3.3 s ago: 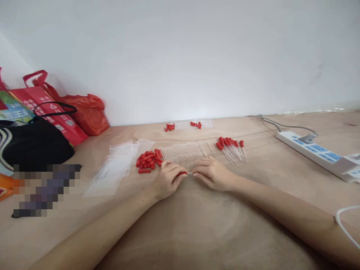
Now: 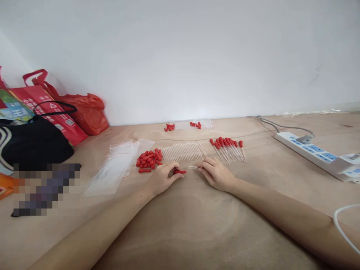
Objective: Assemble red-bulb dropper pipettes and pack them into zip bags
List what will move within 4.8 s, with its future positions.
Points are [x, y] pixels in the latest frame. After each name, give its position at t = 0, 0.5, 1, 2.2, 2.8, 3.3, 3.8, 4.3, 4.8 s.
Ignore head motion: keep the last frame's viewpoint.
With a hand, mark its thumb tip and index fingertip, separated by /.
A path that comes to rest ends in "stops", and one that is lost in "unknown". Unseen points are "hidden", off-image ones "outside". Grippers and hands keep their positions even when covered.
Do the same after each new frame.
red rubber bulb: [179, 172] [182, 170] [183, 174] [181, 173] [204, 138] [216, 139] [206, 143] [209, 140] [211, 140]
clear glass dropper tube: [196, 167] [193, 170] [193, 173] [193, 172] [213, 147] [221, 149] [212, 151] hidden hidden
left hand: [182, 174]/[180, 172] [184, 172]/[188, 170] [185, 175]/[187, 176] [183, 177]/[186, 174] [179, 172]/[180, 156] [179, 172]/[181, 165] [178, 171]/[180, 168] stops
right hand: [201, 170]/[196, 169] [198, 172]/[194, 171] [198, 173]/[193, 175] [193, 174]/[192, 175] [211, 150]/[211, 148] [217, 145]/[222, 148] [205, 147]/[209, 150] [210, 145]/[213, 148] [210, 143]/[216, 144]

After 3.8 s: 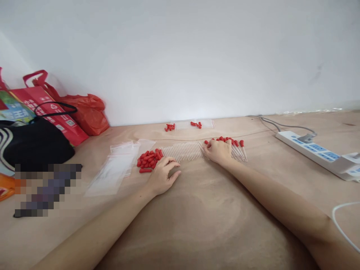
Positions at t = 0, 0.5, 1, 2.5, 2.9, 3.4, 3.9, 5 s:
red rubber bulb: hidden hidden hidden hidden hidden [160, 156] [180, 168] [184, 174]
clear glass dropper tube: hidden hidden hidden hidden [205, 140] [204, 158] [209, 155] [193, 174]
left hand: [179, 171]/[181, 168] [178, 171]/[179, 169] [178, 171]/[180, 169] [163, 157]/[157, 154] [162, 155]/[156, 155] [165, 156]/[163, 156] [181, 170]/[183, 168] [186, 175]/[187, 177]
right hand: [206, 146]/[210, 149] [211, 145]/[213, 147] [211, 142]/[217, 144] [205, 145]/[207, 148] [205, 143]/[208, 144] [209, 161]/[206, 160] [212, 158]/[210, 159] [198, 173]/[194, 174]

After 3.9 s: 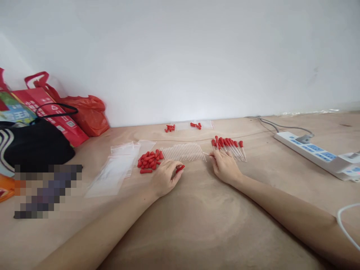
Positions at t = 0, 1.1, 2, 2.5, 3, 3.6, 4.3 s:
red rubber bulb: [180, 169] [184, 175] [184, 177] [221, 137] [218, 139] hidden hidden
clear glass dropper tube: [209, 155] [193, 174] [192, 176] [227, 145] hidden hidden hidden
red rubber bulb: hidden hidden hidden hidden hidden [157, 159] [179, 172]
left hand: [182, 171]/[183, 168] [186, 175]/[188, 177] [187, 177]/[186, 179] [180, 171]/[181, 159] [175, 167]/[172, 161] [165, 164]/[166, 164] [181, 175]/[182, 167]
right hand: [211, 158]/[210, 159] [198, 174]/[194, 175] [191, 178]/[193, 181] [224, 142]/[224, 144] [216, 146]/[217, 148] [202, 150]/[203, 147] [201, 173]/[196, 170]

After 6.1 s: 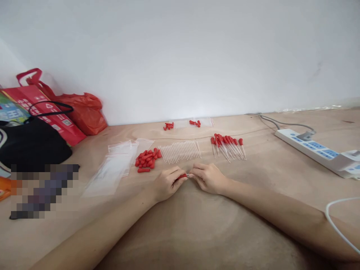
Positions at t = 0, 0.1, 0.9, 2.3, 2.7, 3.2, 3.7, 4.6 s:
red rubber bulb: [182, 176] [181, 175] [180, 174] hidden hidden [204, 141] stops
clear glass dropper tube: [191, 175] [190, 175] [190, 173] hidden hidden [210, 150] stops
red rubber bulb: hidden hidden hidden hidden [155, 156] [174, 161] [180, 172] [183, 173]
clear glass dropper tube: hidden hidden hidden hidden [197, 145] [204, 158] [195, 165] [193, 171]
left hand: [186, 178]/[187, 179] [185, 178]/[187, 178] [182, 176]/[187, 174] [158, 157]/[153, 154] [160, 155]/[156, 156] [169, 164]/[168, 164] [184, 174]/[185, 170] [184, 172]/[186, 175]
right hand: [190, 176]/[191, 178] [191, 176]/[190, 177] [192, 177]/[192, 177] [200, 147]/[202, 148] [201, 147]/[203, 148] [208, 162]/[209, 165] [201, 168]/[196, 167] [199, 172]/[191, 172]

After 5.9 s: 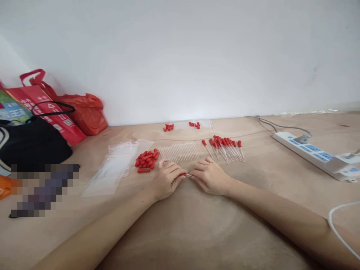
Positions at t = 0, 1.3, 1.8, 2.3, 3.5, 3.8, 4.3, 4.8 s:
red rubber bulb: hidden [146, 164] [148, 161] [179, 175] [184, 176] [185, 178] [187, 180] [185, 173]
clear glass dropper tube: hidden hidden [193, 147] [204, 163] [195, 175] [195, 177] [195, 181] [193, 174]
left hand: [183, 175]/[186, 174] [153, 168]/[151, 165] [152, 163]/[151, 162] [180, 178]/[184, 173] [187, 175]/[188, 178] [188, 178]/[189, 181] [190, 182]/[190, 184] [185, 175]/[188, 168]
right hand: [192, 178]/[194, 179] [197, 149]/[198, 149] [195, 149]/[197, 148] [209, 166]/[204, 165] [199, 175]/[197, 178] [199, 177]/[197, 180] [197, 179]/[196, 184] [197, 175]/[196, 175]

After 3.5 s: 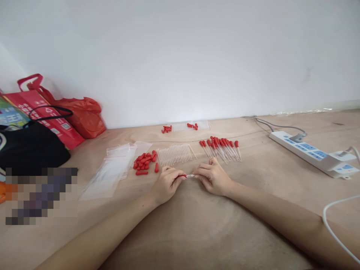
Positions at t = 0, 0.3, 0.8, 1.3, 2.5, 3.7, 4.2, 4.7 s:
red rubber bulb: [157, 167] [157, 167] [157, 167] [157, 167] hidden [179, 174] [182, 178] [182, 176]
clear glass dropper tube: hidden hidden hidden hidden [191, 150] [190, 173] stops
left hand: [185, 176]/[186, 180] [186, 179]/[187, 182] [188, 183]/[188, 185] [182, 176]/[186, 169] [158, 164]/[158, 162] [181, 176]/[184, 176] [185, 179]/[185, 182] [185, 179]/[186, 180]
right hand: [197, 176]/[195, 179] [197, 178]/[194, 181] [194, 180]/[194, 185] [194, 176]/[194, 176] [194, 151]/[194, 148] [199, 175]/[193, 175] [200, 177]/[196, 179] [194, 177]/[193, 180]

